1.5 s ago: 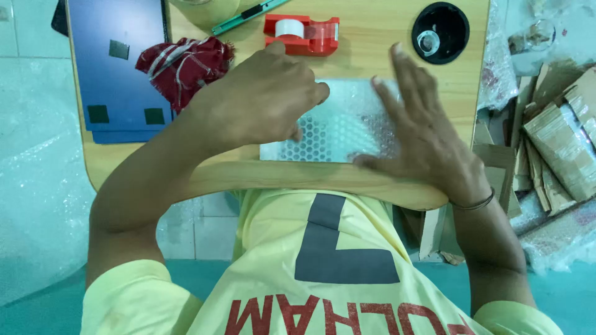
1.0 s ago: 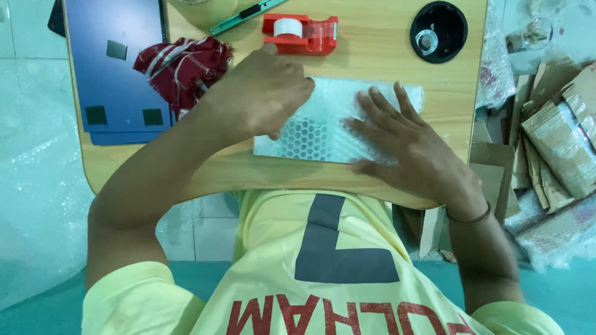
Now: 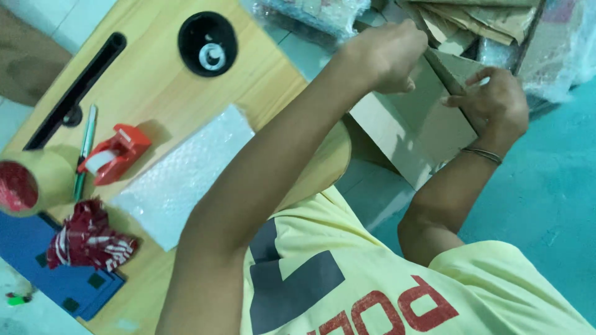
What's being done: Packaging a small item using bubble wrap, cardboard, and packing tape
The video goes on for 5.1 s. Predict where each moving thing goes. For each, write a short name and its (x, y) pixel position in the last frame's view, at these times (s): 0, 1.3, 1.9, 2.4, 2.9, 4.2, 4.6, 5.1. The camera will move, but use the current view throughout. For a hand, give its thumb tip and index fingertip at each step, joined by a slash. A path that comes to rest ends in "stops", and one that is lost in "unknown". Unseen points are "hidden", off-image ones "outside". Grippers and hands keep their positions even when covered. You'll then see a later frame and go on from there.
bubble-wrapped flat item: (184, 175) (184, 175) (184, 175) (184, 175) (179, 191) (198, 174) (212, 184) (206, 185)
brown cardboard sheet: (424, 116) (418, 89) (373, 61) (319, 28) (285, 31) (135, 149) (156, 167) (158, 160)
left hand: (401, 86)/(396, 72) (415, 41)/(427, 19) unknown
right hand: (450, 108)/(473, 93) (499, 75)/(517, 56) unknown

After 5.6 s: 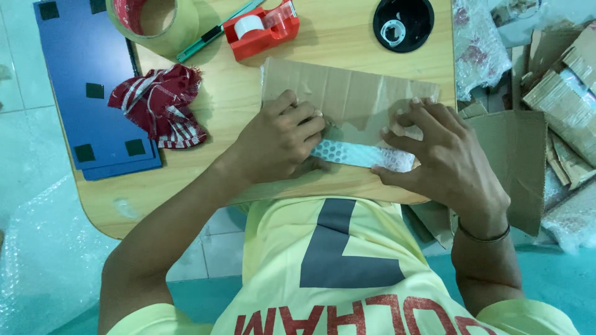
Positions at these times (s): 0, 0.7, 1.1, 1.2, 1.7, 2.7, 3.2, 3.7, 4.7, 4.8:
brown cardboard sheet: (348, 107) (334, 104) (325, 109) (326, 109) (318, 111) (312, 107) (302, 107) (291, 115) (244, 124) (244, 124)
roll of clear packing tape: (155, 19) (155, 19) (155, 19) (155, 19) (155, 19) (155, 19) (155, 19) (143, 13) (288, 73) (287, 79)
left hand: (316, 138)/(309, 134) (313, 162)/(318, 128) (310, 174)/(326, 116) (307, 168)/(330, 95) (311, 163)/(325, 98) (309, 172)/(320, 104) (306, 164)/(319, 118) (169, 45)/(147, 14) (261, 108)/(251, 112) (246, 105)/(254, 93)
right hand: (377, 170)/(387, 137) (357, 168)/(353, 103) (359, 169)/(350, 114) (358, 168)/(350, 117) (363, 167)/(347, 109) (345, 171)/(328, 106) (344, 163)/(329, 118) (338, 165)/(320, 120) (309, 149)/(311, 104) (323, 133)/(303, 90)

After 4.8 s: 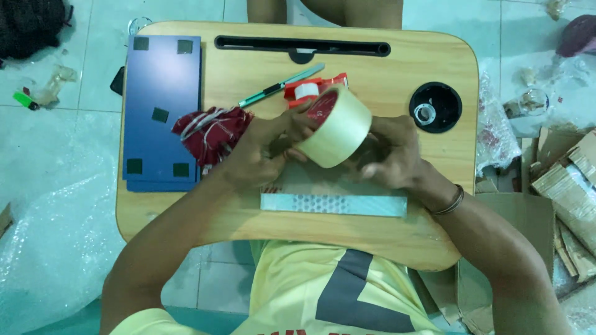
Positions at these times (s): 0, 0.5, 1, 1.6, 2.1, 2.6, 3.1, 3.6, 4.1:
roll of clear packing tape: (332, 126) (333, 118) (337, 98) (336, 94) (342, 95) (344, 92) (338, 91) (340, 93) (332, 89)
left hand: (299, 142)/(311, 133) (302, 148)/(320, 137) (319, 133)/(323, 125) (326, 134)/(321, 124) (323, 128)/(327, 127) (324, 131)/(325, 125) (322, 140)/(325, 115) (330, 142)/(325, 130) (328, 136)/(325, 131)
right hand: (366, 179)/(348, 138) (357, 132)/(340, 124) (346, 142)/(344, 132) (348, 133)/(349, 127) (355, 131)/(350, 115) (354, 137)/(354, 122) (353, 137)/(355, 126) (359, 137)/(353, 121) (370, 116)/(354, 112)

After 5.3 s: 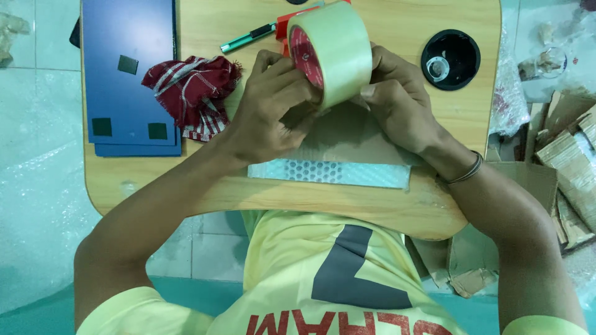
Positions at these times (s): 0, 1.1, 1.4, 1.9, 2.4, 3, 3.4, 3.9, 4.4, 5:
roll of clear packing tape: (330, 55) (318, 49) (317, 48) (315, 48) (309, 43) (306, 46) (309, 49) (308, 53) (305, 46) (303, 47)
left hand: (319, 112)/(318, 106) (308, 106)/(306, 99) (303, 108)/(309, 94) (309, 105)/(312, 88) (301, 102)/(304, 85) (303, 100)/(307, 83) (315, 97)/(310, 84) (309, 105)/(308, 90) (302, 104)/(302, 86) (302, 100)/(304, 83)
right hand: (370, 95)/(357, 80) (344, 87)/(356, 66) (348, 77)/(358, 70) (364, 65)/(358, 61) (339, 68)/(356, 45) (347, 56)/(348, 50) (342, 59)/(349, 55) (344, 68)/(349, 63) (334, 76)/(345, 50) (349, 63)/(349, 56)

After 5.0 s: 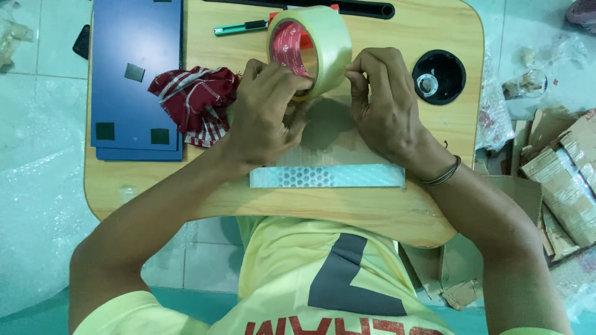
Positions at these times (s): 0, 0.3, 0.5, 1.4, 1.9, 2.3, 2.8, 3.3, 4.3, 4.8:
roll of clear packing tape: (310, 52) (312, 55) (316, 58) (316, 86) (321, 148) (293, 189) (291, 182) (286, 181) stops
left hand: (307, 103)/(310, 85) (312, 105)/(314, 87) (316, 104)/(317, 89) (341, 131)/(299, 125) (335, 189)/(334, 148) (290, 239)/(286, 167) (285, 217)/(284, 200) (278, 203)/(280, 186) (278, 203)/(281, 208) (279, 204)/(282, 208)
right hand: (353, 69)/(353, 62) (351, 72)/(354, 67) (351, 83)/(357, 73) (379, 86)/(374, 84) (346, 77)/(347, 79) (301, 130)/(307, 129) (298, 131)/(304, 124) (295, 120)/(300, 114) (299, 130)/(294, 125) (271, 118)/(255, 99)

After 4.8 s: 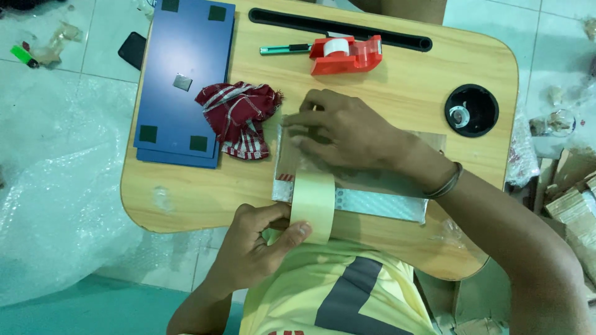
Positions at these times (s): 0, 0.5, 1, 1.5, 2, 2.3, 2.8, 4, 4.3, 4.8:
bubble-wrapped flat item: (349, 200) (349, 200) (349, 200) (349, 200) (349, 200) (349, 200) (349, 200) (362, 192) (371, 181) (376, 178)
brown cardboard sheet: (359, 162) (359, 162) (359, 162) (359, 162) (359, 162) (359, 162) (359, 162) (374, 153) (382, 148) (391, 141)
roll of clear packing tape: (313, 207) (319, 209) (316, 206) (316, 224) (314, 218) (313, 220) (314, 221) (330, 217) (350, 193) (349, 186)
left hand: (308, 231)/(308, 233) (329, 252)/(325, 252) (326, 228)/(332, 204) (330, 247)/(333, 233) (325, 243)/(328, 217) (323, 241)/(328, 214) (326, 248)/(330, 219) (344, 269)/(345, 229) (369, 267)/(358, 185) (357, 231)/(351, 175)
right hand: (301, 143)/(287, 123) (276, 140)/(281, 114) (266, 130)/(283, 103) (269, 127)/(287, 109) (323, 158)/(318, 135) (343, 224)/(330, 163) (341, 223)/(311, 164) (364, 218)/(324, 150) (372, 208)/(337, 135) (369, 196)/(347, 132)

